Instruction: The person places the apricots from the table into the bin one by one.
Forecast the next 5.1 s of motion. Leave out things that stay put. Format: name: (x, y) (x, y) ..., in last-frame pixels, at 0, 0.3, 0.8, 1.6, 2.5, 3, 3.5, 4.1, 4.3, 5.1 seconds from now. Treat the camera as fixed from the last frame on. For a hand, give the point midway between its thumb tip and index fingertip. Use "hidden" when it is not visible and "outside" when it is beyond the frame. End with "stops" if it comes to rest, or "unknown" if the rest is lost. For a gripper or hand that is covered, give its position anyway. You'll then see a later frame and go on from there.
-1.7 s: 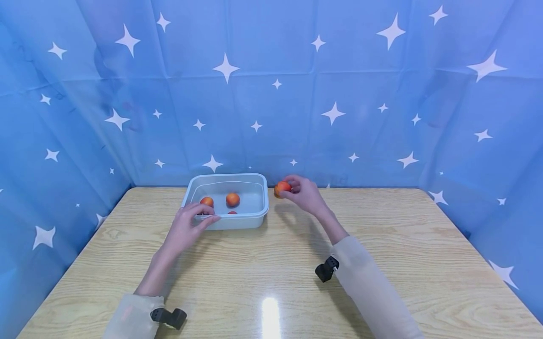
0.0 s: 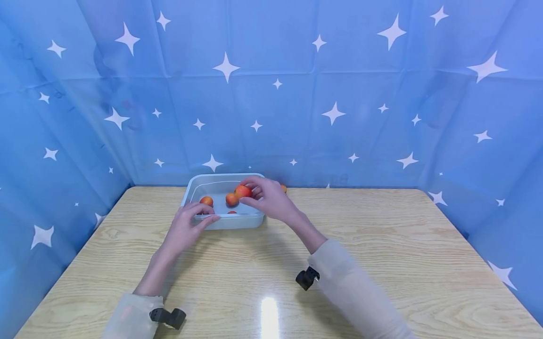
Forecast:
red-orange apricot: (243, 193) (238, 198) (231, 198) stops
right hand: (246, 195) (241, 200) (241, 198) (259, 178) (281, 170) (282, 176) (284, 184) (284, 190) (285, 193) (288, 187)

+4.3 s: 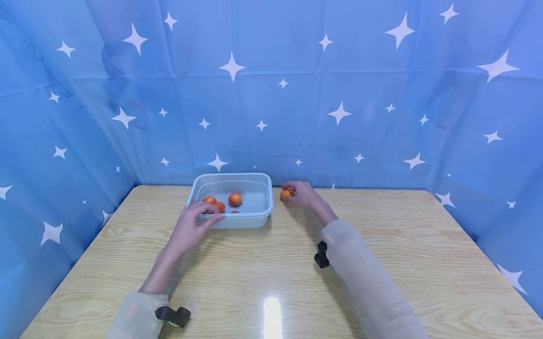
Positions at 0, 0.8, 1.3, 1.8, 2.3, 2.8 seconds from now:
orange apricot: (287, 194) (290, 188) (286, 183) (281, 180) (272, 179) (261, 185)
right hand: (290, 193) (293, 187) (289, 183) (284, 180) (275, 180) (264, 185)

